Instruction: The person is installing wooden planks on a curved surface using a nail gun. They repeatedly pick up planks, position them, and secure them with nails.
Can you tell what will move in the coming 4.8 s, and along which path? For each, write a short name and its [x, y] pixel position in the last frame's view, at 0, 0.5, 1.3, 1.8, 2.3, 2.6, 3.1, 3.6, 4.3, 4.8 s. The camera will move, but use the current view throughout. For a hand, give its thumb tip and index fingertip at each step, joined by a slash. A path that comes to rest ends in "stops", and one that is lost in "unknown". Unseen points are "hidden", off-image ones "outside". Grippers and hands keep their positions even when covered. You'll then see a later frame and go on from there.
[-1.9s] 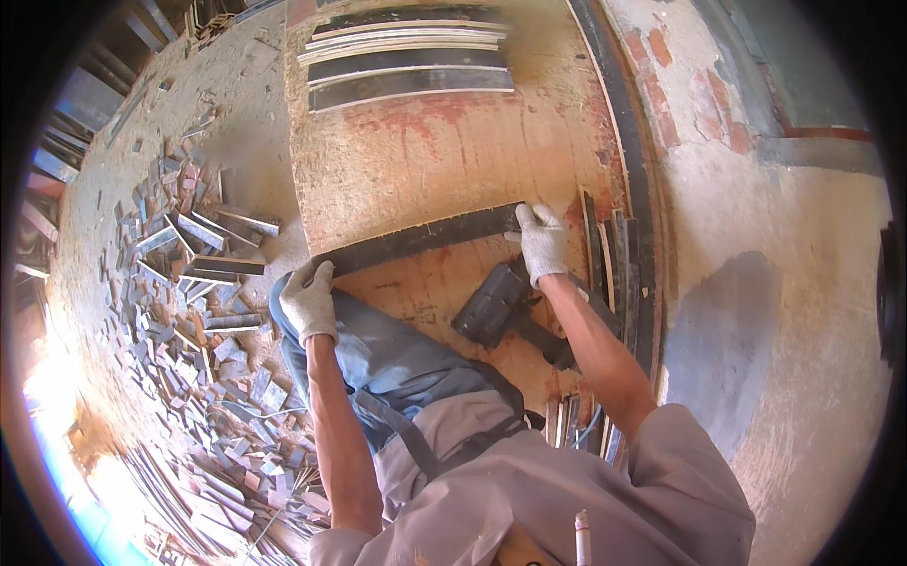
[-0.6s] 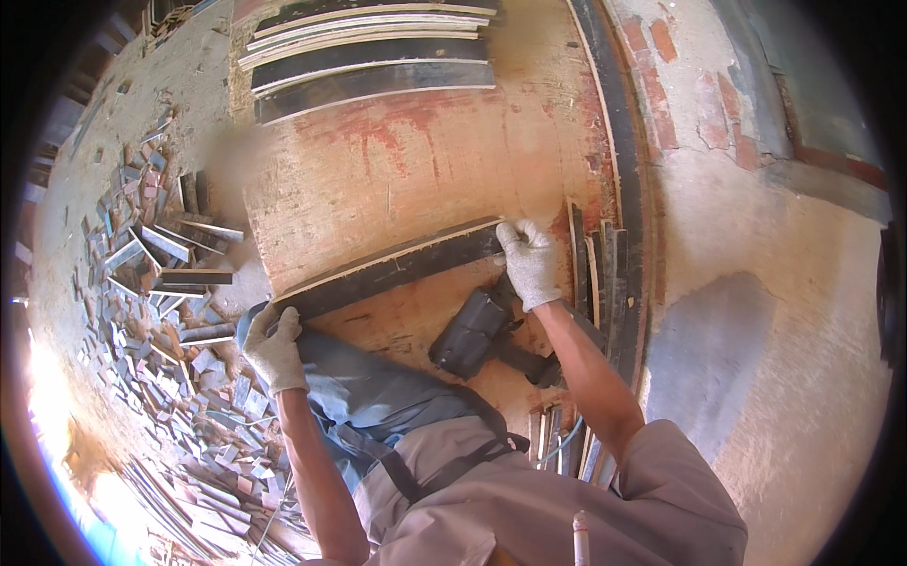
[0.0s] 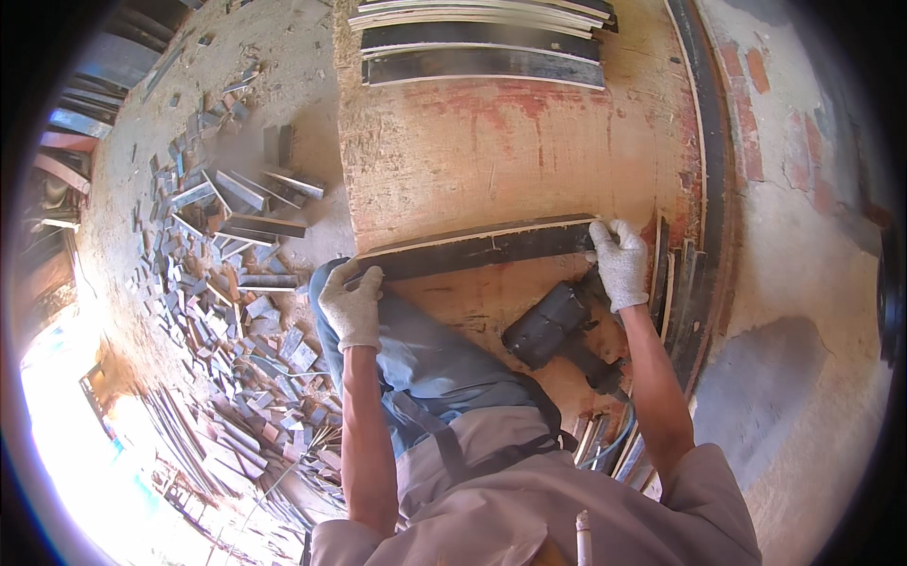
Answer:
pair of black plywood planks: [478, 246] [476, 247] [489, 250] [497, 249] [490, 252] [490, 252] [482, 251] [480, 256] [476, 255] [484, 241]
black pneumatic nail gun: [567, 333] [567, 333] [567, 333] [567, 333] [660, 318] [665, 289] [652, 289] [627, 288] [598, 290] [598, 292]
left hand: [376, 270]/[362, 262] [377, 270]/[363, 261] [491, 234]/[481, 223] [492, 229]/[485, 229] [492, 225]/[483, 228] [494, 225]/[484, 229] [495, 224]/[483, 228] [496, 225]/[486, 229] [489, 220]/[486, 216] [368, 231]/[356, 252]
right hand: [594, 223]/[594, 225] [594, 223]/[595, 227] [583, 220]/[593, 224] [565, 349]/[608, 307] [631, 338]/[631, 346] [639, 301]/[649, 324] [627, 306]/[625, 311] [603, 312]/[598, 307] [572, 311]/[578, 321] [573, 315]/[562, 299]

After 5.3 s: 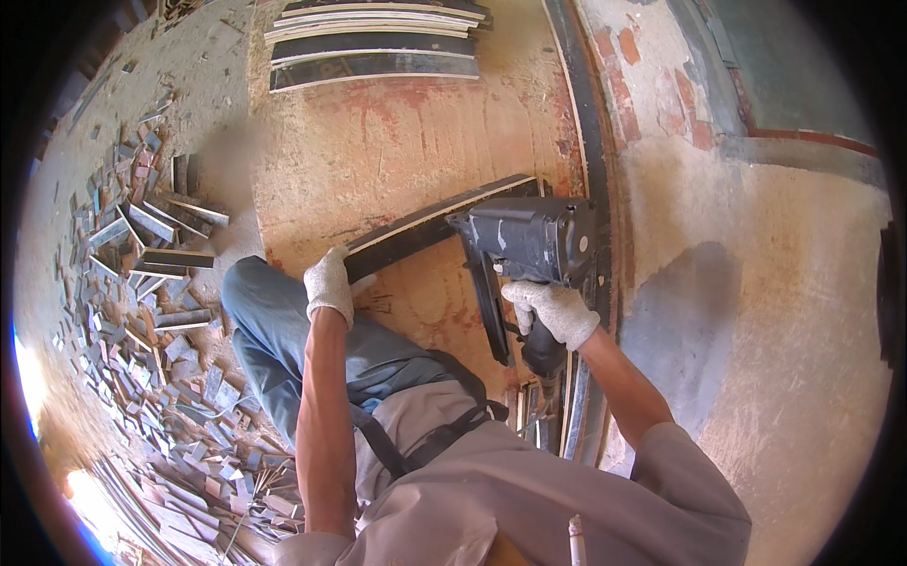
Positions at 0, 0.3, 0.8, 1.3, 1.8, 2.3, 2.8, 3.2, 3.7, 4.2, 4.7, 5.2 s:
pair of black plywood planks: [432, 225] [432, 225] [431, 220] [437, 215] [438, 215] [431, 217] [158, 219] [152, 231] stops
black pneumatic nail gun: [526, 263] [522, 263] [493, 271] [473, 281] [458, 282] [496, 274] [494, 286] [493, 295] stops
mottled dark gray plank: [374, 65] [374, 65] [374, 65] [374, 65] [374, 65] [374, 65] [374, 65] [374, 65] [357, 78] [387, 218] [433, 232] [420, 232]
black plank with red and white patches: hidden hidden hidden hidden hidden hidden hidden hidden [359, 72] [384, 209] [369, 199] [369, 191]
left hand: [341, 246]/[348, 248] [341, 248]/[350, 248] [343, 245]/[351, 245] [347, 244]/[357, 244] [344, 246]/[355, 248] [337, 239]/[349, 239] [179, 310]/[207, 284] [299, 256]/[296, 255] [302, 255]/[295, 255] [283, 231]/[264, 226] [278, 233]/[267, 237] [284, 235]/[275, 215]
right hand: [506, 289]/[523, 307] [501, 290]/[501, 289] [474, 299]/[473, 294] [456, 309]/[461, 311] [446, 311]/[451, 313] [478, 307]/[484, 292] [491, 307]/[510, 271] [464, 109]/[489, 52] [458, 96]/[457, 87] [473, 201]/[481, 177] [536, 206]/[531, 199] [524, 194]/[513, 188]

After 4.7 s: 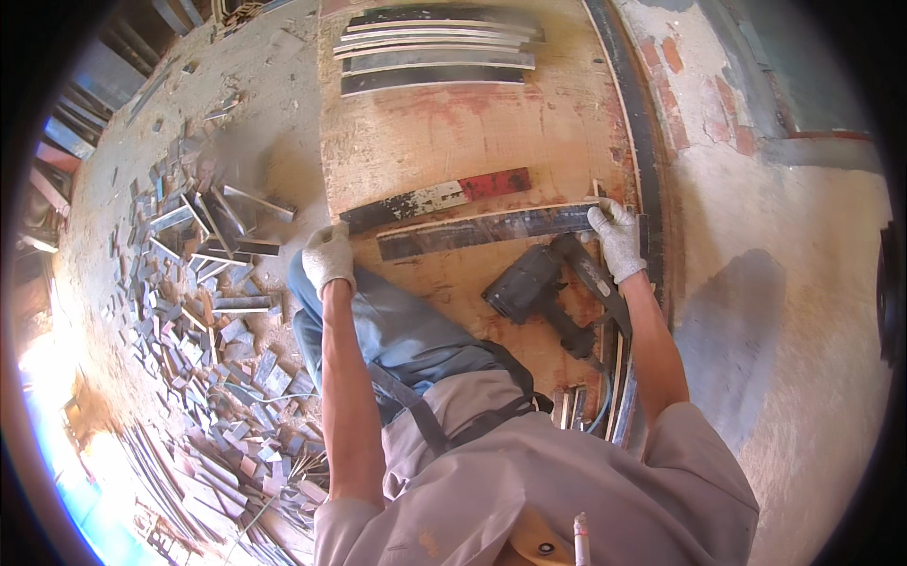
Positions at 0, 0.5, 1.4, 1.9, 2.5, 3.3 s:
mottled dark gray plank: [493, 228] [481, 228] [442, 187] [446, 203] [452, 228] [453, 232]
black plank with red and white patches: [434, 198] [434, 190] [442, 180] [444, 194] [450, 218] [450, 220]
left hand: [347, 224]/[335, 227] [352, 225]/[344, 207] [334, 204]/[337, 208] [349, 223]/[343, 226] [352, 250]/[340, 246] [353, 254]/[339, 249]
right hand: [590, 209]/[585, 203] [579, 198]/[569, 192] [540, 160]/[537, 159] [540, 176]/[538, 181] [542, 203]/[541, 196] [542, 205]/[542, 201]

